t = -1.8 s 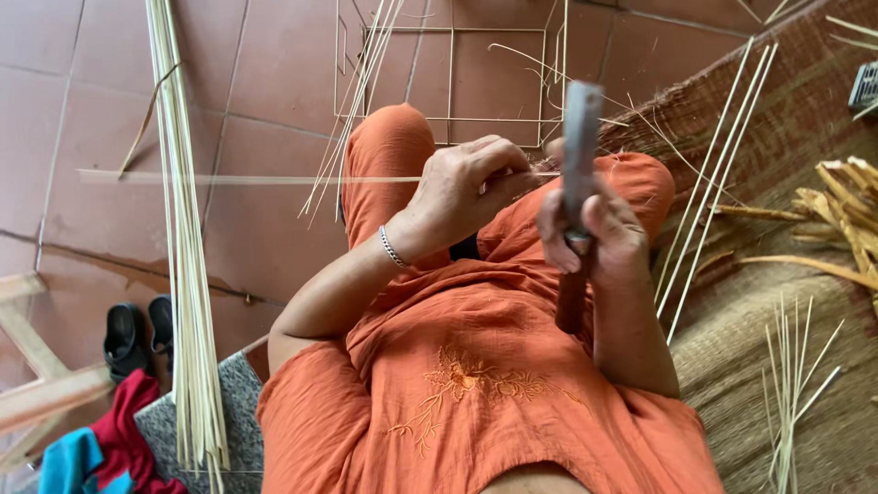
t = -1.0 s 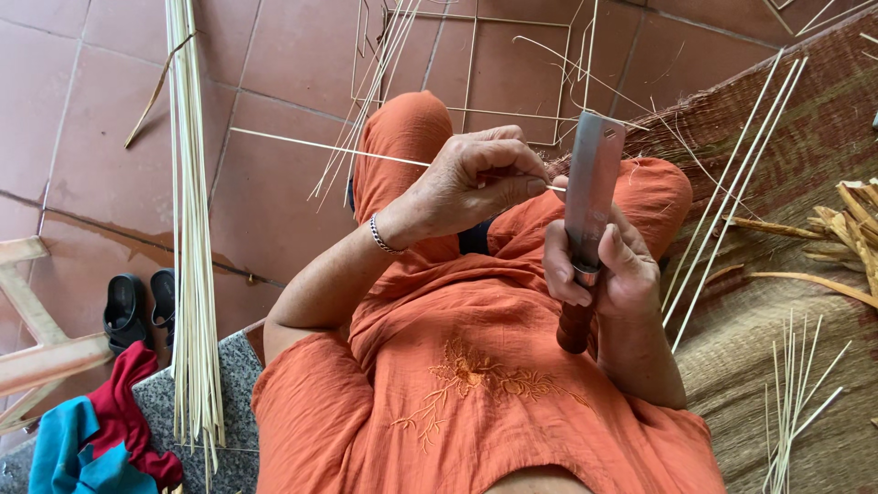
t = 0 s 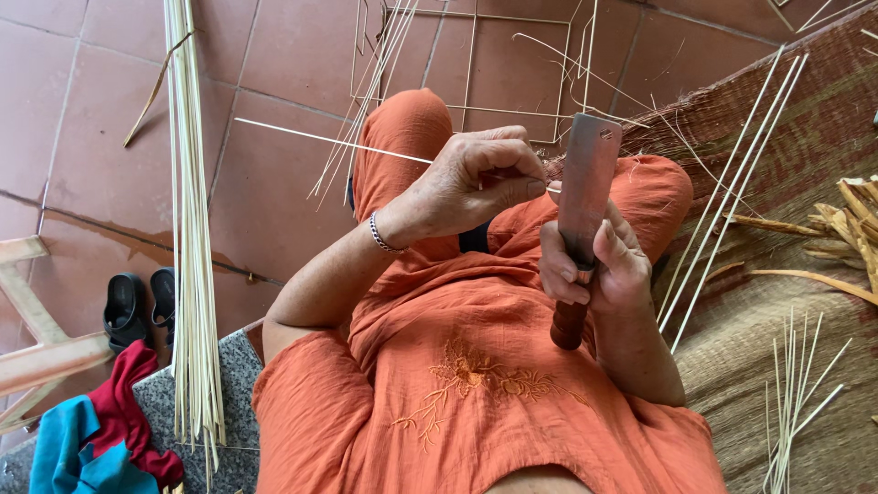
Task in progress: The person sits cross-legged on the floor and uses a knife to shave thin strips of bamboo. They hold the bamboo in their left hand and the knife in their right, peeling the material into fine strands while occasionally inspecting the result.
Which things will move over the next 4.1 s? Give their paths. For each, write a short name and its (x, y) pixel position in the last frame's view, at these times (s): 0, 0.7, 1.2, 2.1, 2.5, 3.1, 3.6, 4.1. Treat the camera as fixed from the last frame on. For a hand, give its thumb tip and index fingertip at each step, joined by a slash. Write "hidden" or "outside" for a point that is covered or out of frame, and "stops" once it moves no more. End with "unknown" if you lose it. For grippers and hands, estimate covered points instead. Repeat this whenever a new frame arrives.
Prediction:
cleaver knife with wooden handle: (582, 229) (577, 221) (594, 219) (578, 217) (629, 209) (592, 200) outside (571, 146)
thin bamboo strip: (398, 155) (411, 158) (416, 157) (469, 169) (512, 166) (588, 182) (856, 105) (580, 123)
left hand: (541, 192)/(538, 186) (547, 191)/(544, 187) (530, 188)/(522, 182) (532, 195)/(526, 188) (510, 173)/(511, 167) (554, 181)/(559, 160) (506, 128)/(511, 129) (537, 173)/(538, 171)
right hand: (611, 229)/(565, 187) (609, 215)/(562, 183) (620, 220)/(543, 183) (605, 214)/(544, 183) (654, 205)/(598, 170) (623, 204)/(581, 189) outside/(820, 185) (569, 166)/(587, 126)

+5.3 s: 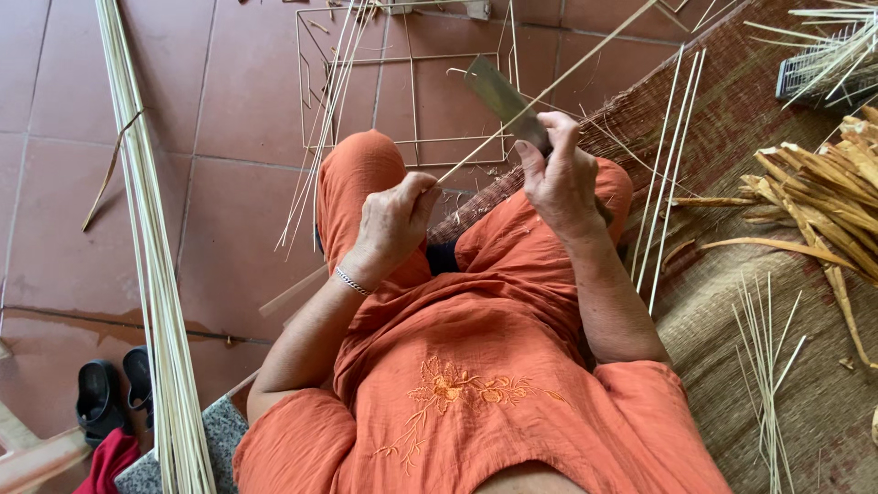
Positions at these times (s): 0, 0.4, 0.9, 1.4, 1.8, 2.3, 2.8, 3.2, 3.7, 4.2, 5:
cleaver knife with wooden handle: (532, 132) (621, 103) (710, 102) (511, 198) (508, 212) (582, 163) (695, 141) (476, 223) (532, 185) (624, 183) (501, 208)
thin bamboo strip: (487, 143) (478, 172) (443, 160) (500, 156) (508, 164) (475, 174) (381, 159) (523, 150) (513, 164) (445, 186) (510, 169)
left hand: (439, 192)/(432, 182) (396, 228)/(395, 224) (381, 215)/(381, 206) (453, 198)/(455, 197) (446, 214)/(445, 211) (372, 226)/(368, 222) (319, 212)/(319, 210) (433, 208)/(440, 197) (395, 226)/(400, 223) (325, 237)/(327, 233) (402, 224)/(407, 219)
right hand: (523, 140)/(544, 124) (612, 112)/(638, 95) (702, 104)/(720, 89) (507, 199)/(491, 167) (507, 204)/(487, 177) (585, 157)/(574, 118) (716, 100)/(703, 70) (477, 217)/(457, 185) (536, 181)/(522, 160) (638, 138)/(625, 120) (501, 201)/(481, 185)

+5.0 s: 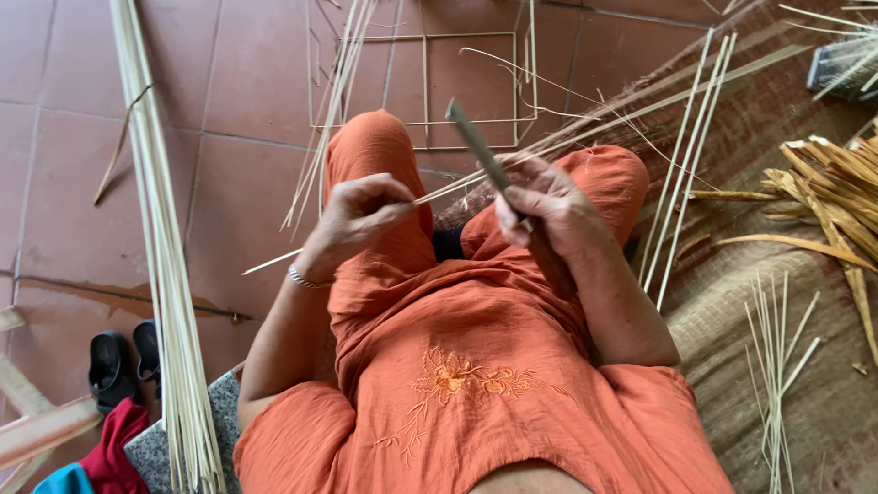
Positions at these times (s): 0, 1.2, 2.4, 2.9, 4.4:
cleaver knife with wooden handle: (510, 196) (560, 212) (567, 193) (506, 198) (474, 213)
thin bamboo strip: (521, 156) (111, 113) (537, 130) (559, 140) (505, 135)
left hand: (407, 210)/(412, 205) (113, 116)/(79, 111) (432, 170)/(428, 165) (439, 186)/(437, 184) (416, 193)/(421, 189)
right hand: (511, 189)/(491, 172) (562, 181)/(535, 140) (571, 145)/(545, 109) (506, 181)/(486, 170) (474, 201)/(453, 169)

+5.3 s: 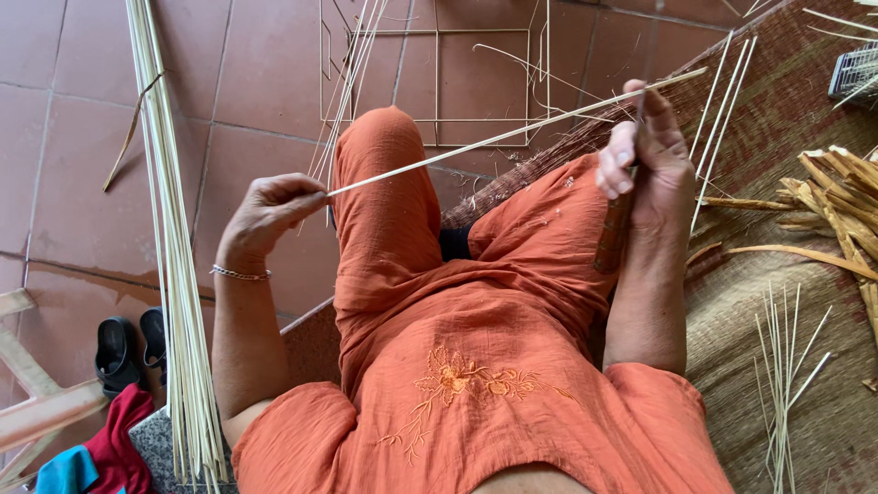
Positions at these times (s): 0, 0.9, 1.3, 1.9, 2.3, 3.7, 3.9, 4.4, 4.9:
cleaver knife with wooden handle: (628, 172) (630, 112) (670, 122) (730, 170) (759, 178) (650, 154) (613, 156) (570, 174) (564, 185)
thin bamboo strip: (460, 151) (303, 54) (334, 44) hidden hidden hidden hidden hidden hidden
thin bamboo strip: (705, 185) (705, 185) (705, 185) (705, 185) (779, 148) (302, 111) (335, 126) (322, 80) (337, 115)
left hand: (323, 198)/(328, 194) (292, 82)/(292, 83) (310, 76)/(307, 70) (338, 41)/(341, 38) (373, 31)/(374, 28) (247, 103)/(266, 101) (249, 125)/(266, 122) (381, 148)/(377, 136) (512, 157)/(510, 144)
right hand: (646, 120)/(636, 97) (646, 93)/(628, 82) (679, 100)/(660, 90) (706, 189)/(713, 194) (717, 187)/(724, 190) (675, 133)/(664, 82) (633, 143)/(618, 90) (600, 161)/(553, 136) (590, 175)/(537, 142)

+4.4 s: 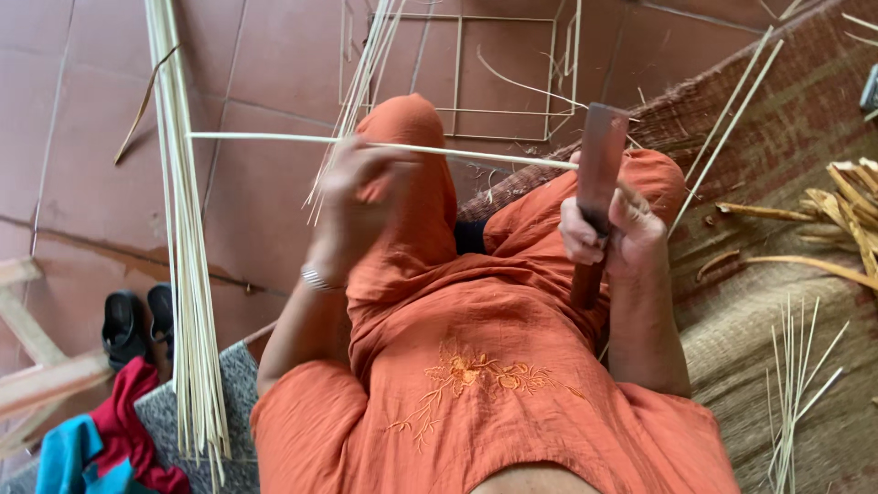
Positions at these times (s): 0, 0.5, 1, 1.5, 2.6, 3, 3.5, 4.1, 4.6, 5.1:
cleaver knife with wooden handle: (595, 206) (591, 219) (575, 233) (569, 240) (611, 248) (609, 248) (589, 233) (613, 236) (577, 238) (634, 224)
thin bamboo strip: (384, 147) (396, 163) (400, 163) (399, 163) (398, 182) (393, 186) (401, 193) (429, 207) (439, 215) (487, 207)
left hand: (404, 170)/(401, 159) (538, 187)/(537, 175) (533, 198)/(537, 187) (533, 208)/(536, 201) (519, 224)/(511, 214) (520, 227)/(511, 220) (531, 224)/(522, 216) (517, 225)/(511, 223) (531, 235)/(526, 232) (509, 217)/(509, 210)
right hand: (628, 195)/(579, 167) (618, 212)/(564, 173) (606, 229)/(551, 196) (598, 243)/(555, 207) (631, 260)/(545, 212) (629, 259)/(546, 216) (612, 244)/(547, 209) (632, 246)/(536, 212) (595, 249)/(532, 226) (658, 229)/(574, 187)

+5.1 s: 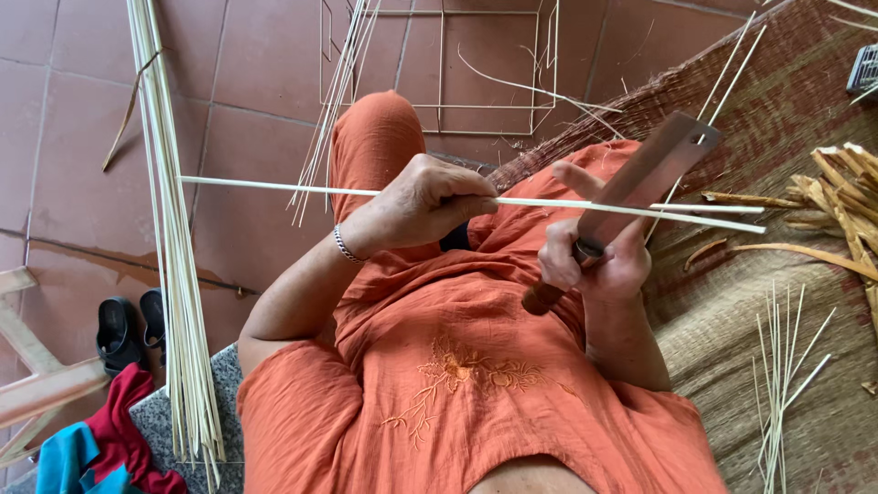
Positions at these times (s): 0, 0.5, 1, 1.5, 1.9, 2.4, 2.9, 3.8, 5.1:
cleaver knife with wooden handle: (621, 213) (575, 225) (563, 207) (618, 198) outside (611, 132) (590, 114) outside hidden
thin bamboo strip: (473, 199) (503, 212) (498, 197) (520, 177) (764, 74) (645, 77) (591, 79) (606, 60) (649, 146)
left hand: (495, 209)/(496, 202) (510, 221)/(514, 216) (518, 207)/(524, 196) (507, 176)/(502, 165) (534, 180)/(528, 160) (559, 149)/(578, 160) (539, 139)/(560, 144) (495, 181)/(512, 189) (428, 278)/(434, 273)
right hand: (645, 217)/(561, 176) (604, 225)/(519, 199) (592, 213)/(525, 191) (648, 205)/(559, 191) outside/(850, 157) (606, 150)/(648, 86) (585, 133)/(610, 118) outside unknown

